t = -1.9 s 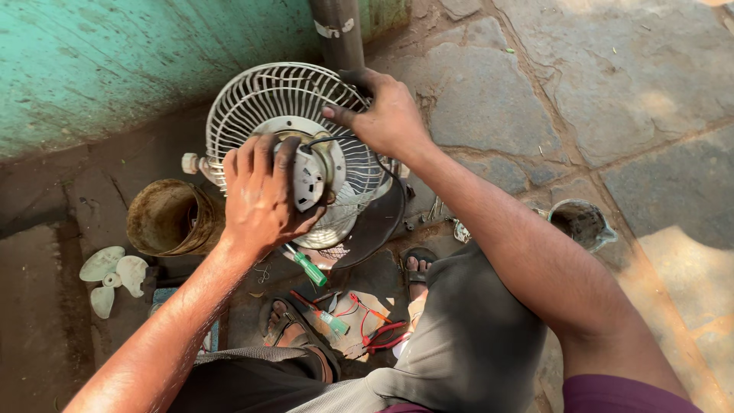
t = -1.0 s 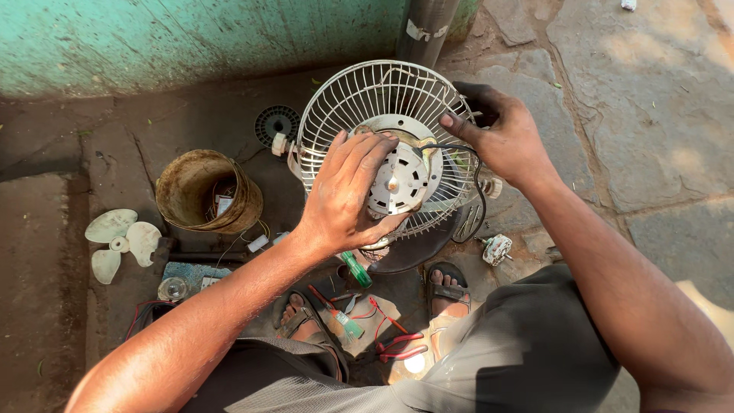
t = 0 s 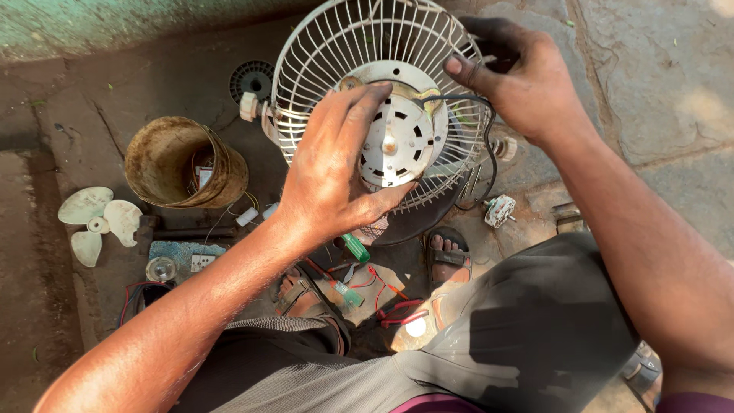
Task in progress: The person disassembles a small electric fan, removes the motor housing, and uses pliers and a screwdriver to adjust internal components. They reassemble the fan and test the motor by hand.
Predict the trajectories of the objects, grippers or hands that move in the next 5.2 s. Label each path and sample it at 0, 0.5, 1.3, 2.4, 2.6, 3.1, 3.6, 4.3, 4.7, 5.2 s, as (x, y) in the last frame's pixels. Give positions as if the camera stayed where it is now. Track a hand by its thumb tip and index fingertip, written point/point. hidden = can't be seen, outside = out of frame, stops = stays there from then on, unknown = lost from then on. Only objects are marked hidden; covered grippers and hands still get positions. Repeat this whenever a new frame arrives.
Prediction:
white wire fan cage with motor body: (383, 106) (383, 113) (395, 96) (383, 98) (381, 97) (384, 100) (386, 107) stops
white slotted rear motor cover: (391, 142) (393, 151) (408, 143) (391, 140) (390, 137) (395, 141) (391, 145) (388, 140) (381, 137) (386, 122)
left hand: (404, 187)/(383, 89) (400, 191)/(392, 104) (398, 152)/(406, 102) (382, 191)/(407, 95) (371, 205)/(402, 94) (386, 186)/(410, 97) (384, 187)/(415, 100) (406, 175)/(422, 102) (389, 156)/(420, 104) (353, 123)/(238, 13)
right hand: (451, 71)/(460, 27) (451, 68)/(460, 28) (478, 57)/(484, 45) (456, 52)/(478, 1) (441, 112)/(432, 89) (460, 107)/(431, 92) (459, 115)/(431, 104) (439, 81)/(453, 30) (444, 74)/(451, 28) (448, 61)/(462, 14)

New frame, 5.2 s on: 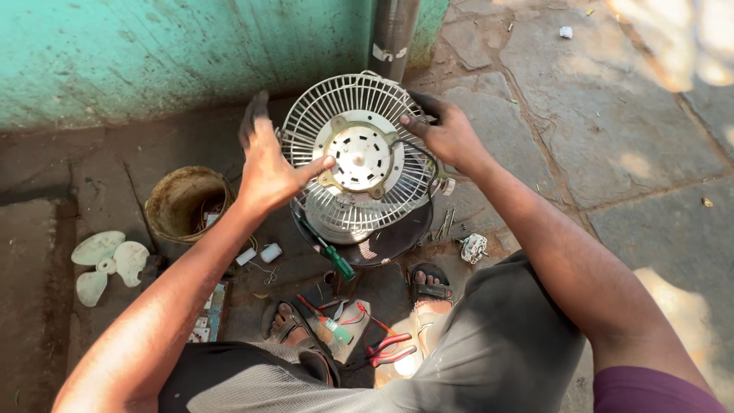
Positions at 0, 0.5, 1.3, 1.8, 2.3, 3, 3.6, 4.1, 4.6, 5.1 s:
white slotted rear motor cover: (358, 158) (362, 157) (334, 152) (342, 163) (351, 167) (358, 172) (360, 177) (359, 211) (365, 242) (363, 215)
left hand: (334, 159)/(258, 88) (364, 203)/(336, 114) (353, 195)/(349, 129) (365, 191)/(340, 134) (380, 182)/(335, 134) (369, 194)/(353, 131) (368, 198)/(353, 136) (367, 212)/(367, 186) (362, 238)/(366, 242) (365, 200)/(370, 185)
right hand: (401, 118)/(410, 91) (400, 127)/(416, 91) (390, 132)/(396, 128) unknown

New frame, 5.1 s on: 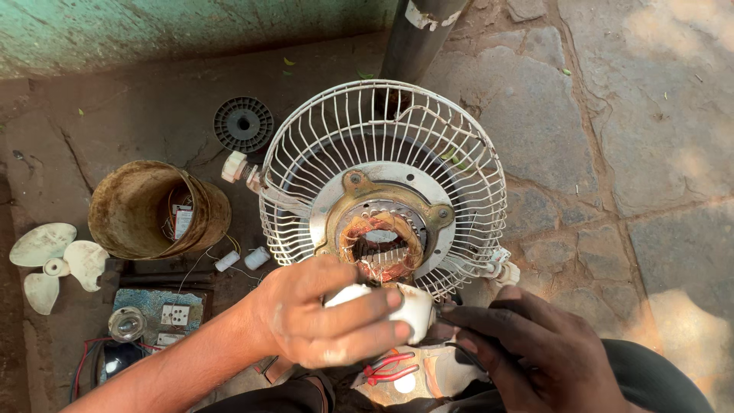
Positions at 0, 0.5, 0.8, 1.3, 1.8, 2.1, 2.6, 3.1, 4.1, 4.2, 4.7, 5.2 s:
white wire fan cage with motor body: (382, 197) (382, 197) (382, 197) (382, 197) (376, 202) (374, 203) (372, 203) (392, 200) (401, 205) (399, 204) (390, 203) (396, 204)
white slotted rear motor cover: (381, 312) (387, 260) (385, 259) (385, 260) (384, 262) (381, 262) (380, 262) (395, 254) (399, 265) (397, 265) (388, 260) (397, 261)
left hand: (388, 308)/(406, 318) (366, 313)/(403, 220) (365, 318)/(406, 220) (398, 304)/(398, 213) (402, 313)/(390, 215) (398, 315)/(388, 218) (399, 314)/(389, 214) (359, 260)/(215, 155) (356, 275)/(289, 184) (355, 273)/(290, 182) (352, 275)/(269, 172) (362, 288)/(339, 273)
right hand: (467, 346)/(455, 314) (467, 268)/(454, 247) (433, 294)/(440, 244) (432, 290)/(436, 245) (435, 232)/(508, 113) (421, 238)/(476, 129) (418, 257)/(482, 133) (435, 247)/(490, 124) (417, 272)/(490, 146) (392, 322)/(424, 195) (382, 306)/(386, 206) (378, 312)/(395, 205)

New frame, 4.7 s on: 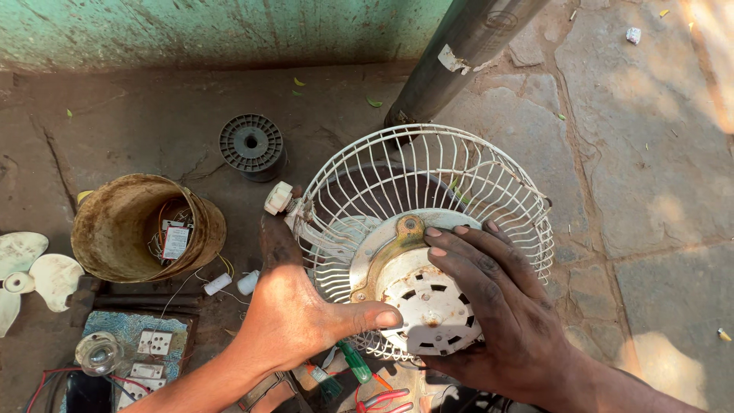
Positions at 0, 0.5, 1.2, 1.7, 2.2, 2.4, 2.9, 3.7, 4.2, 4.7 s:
white wire fan cage with motor body: (422, 241) (423, 241) (425, 243) (425, 243) (426, 243) (429, 244) (427, 242) (394, 234) (401, 237) (428, 247)
left hand: (393, 319)/(298, 201) (388, 329)/(360, 310) (385, 320)/(368, 276) (388, 317)/(362, 288) (390, 321)/(362, 287) (398, 319)/(370, 292) (393, 317)/(359, 317) (404, 328)/(284, 219) (404, 333)/(321, 223) (398, 321)/(362, 304)
right hand: (418, 352)/(440, 251) (415, 359)/(451, 251) (425, 358)/(438, 254) (422, 349)/(444, 249) (411, 357)/(436, 261) (415, 362)/(435, 258) (421, 360)/(431, 258) (440, 363)/(483, 284) (445, 373)/(488, 289) (484, 303)/(578, 176)

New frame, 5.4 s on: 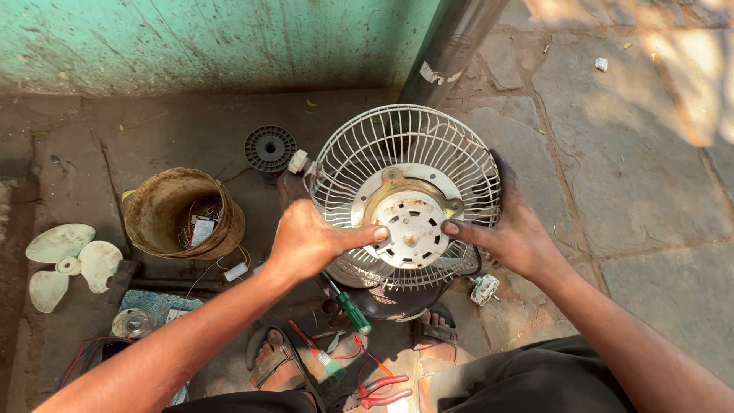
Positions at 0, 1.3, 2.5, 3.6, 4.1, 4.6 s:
white wire fan cage with motor body: (405, 196) (404, 194) (413, 204) hidden hidden (364, 193)
white slotted rear motor cover: (411, 231) (407, 235) (365, 196) hidden hidden hidden
motor rotor with white end cap: (484, 289) (484, 289) (484, 289) (484, 289) (486, 289) (557, 295)
left hand: (377, 239)/(339, 232) (416, 269)/(394, 192) (388, 198)/(351, 168) unknown
right hand: (445, 231)/(494, 155) (440, 240)/(503, 159) (409, 286)/(436, 253) (541, 371)/(548, 365) (491, 291)/(493, 288) (569, 302)/(564, 295)

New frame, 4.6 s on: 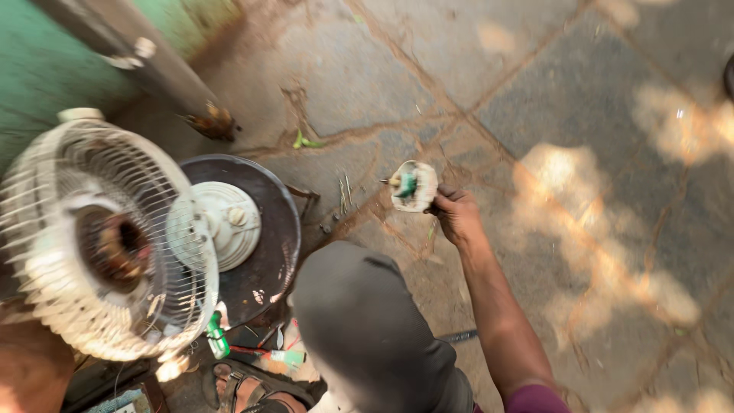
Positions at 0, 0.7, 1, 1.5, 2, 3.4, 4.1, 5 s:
white wire fan cage with motor body: (109, 241) (110, 261) (110, 261) (127, 239) (128, 237) (125, 238) (127, 239) (136, 239)
white slotted rear motor cover: hidden (37, 291) (37, 291) (62, 263) (71, 257) stops
motor rotor with white end cap: (412, 186) (306, 213) (231, 203) (192, 212) (169, 226) (156, 230) stops
left hand: (12, 325)/outside (57, 395)/(24, 368) outside (15, 255)/(85, 224) (48, 241)/(115, 228) (56, 245)/(113, 226) (61, 246)/(116, 230) (67, 239)/(134, 235)
right hand: (427, 184)/(421, 180) (343, 196)/(334, 178) (270, 187)/(264, 180) (230, 196)/(223, 193) (207, 212)/(199, 207) (165, 269)/(161, 201) (177, 282)/(144, 214) (173, 275)/(146, 210)

